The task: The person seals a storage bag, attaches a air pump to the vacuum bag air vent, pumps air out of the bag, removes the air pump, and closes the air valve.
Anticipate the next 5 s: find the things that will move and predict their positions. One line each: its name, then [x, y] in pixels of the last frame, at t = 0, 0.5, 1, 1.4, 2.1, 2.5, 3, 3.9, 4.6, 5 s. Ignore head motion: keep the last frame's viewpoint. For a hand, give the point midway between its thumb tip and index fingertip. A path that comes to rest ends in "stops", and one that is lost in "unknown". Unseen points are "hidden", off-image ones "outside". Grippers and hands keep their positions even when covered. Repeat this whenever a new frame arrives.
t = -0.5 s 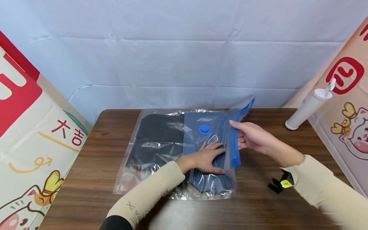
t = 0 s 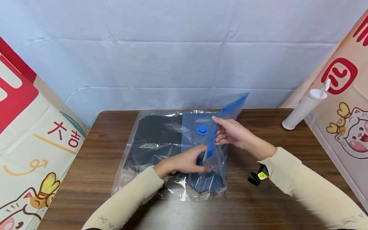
left hand: [219, 158] [203, 149] [195, 147] [190, 146] [188, 142] [187, 139] stops
right hand: [219, 124] [211, 124] [207, 125] [198, 126] [192, 133] [192, 135] [189, 136] [192, 134] [193, 133] [195, 132]

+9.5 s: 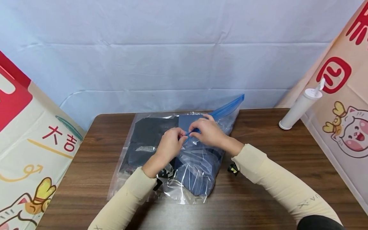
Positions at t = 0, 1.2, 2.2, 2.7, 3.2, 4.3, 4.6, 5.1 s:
left hand: [190, 137] [191, 137] [192, 135] [192, 135] [192, 135] [193, 136] [197, 133] [197, 131]
right hand: [194, 134] [196, 132] [196, 132] [195, 132] [199, 129] stops

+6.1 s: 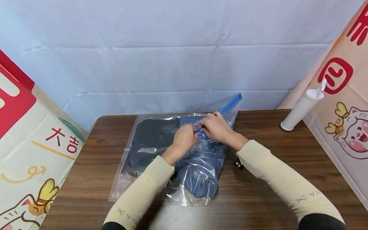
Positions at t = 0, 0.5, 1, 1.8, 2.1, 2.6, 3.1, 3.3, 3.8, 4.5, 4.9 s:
left hand: [200, 134] [201, 134] [203, 132] [205, 130] [204, 130] [203, 131] [206, 127] [205, 127] [207, 129] stops
right hand: [205, 129] [207, 129] [207, 128] [208, 125] [209, 126] [211, 123] stops

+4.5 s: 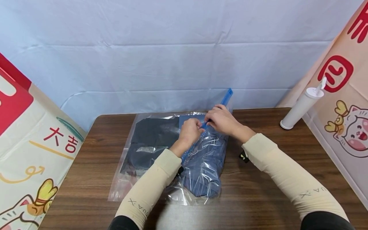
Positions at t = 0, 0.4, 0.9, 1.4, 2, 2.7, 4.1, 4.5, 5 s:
left hand: [208, 129] [207, 129] [207, 126] [208, 125] [208, 128] [207, 125] [210, 122] stops
right hand: [212, 123] [211, 123] [211, 122] [211, 122] [213, 121] [212, 120] [215, 116] stops

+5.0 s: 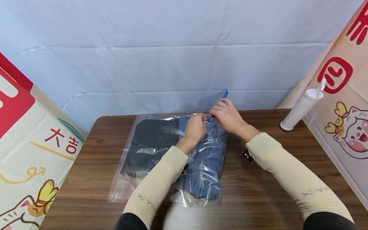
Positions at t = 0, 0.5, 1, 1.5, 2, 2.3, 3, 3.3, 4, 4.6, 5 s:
left hand: [210, 122] [213, 119] [214, 120] [214, 121] [215, 119] [213, 119] [215, 117] [217, 117] stops
right hand: [216, 117] [219, 114] [220, 114] [220, 116] [220, 114] [219, 115] [221, 112] [222, 112] [223, 109] stops

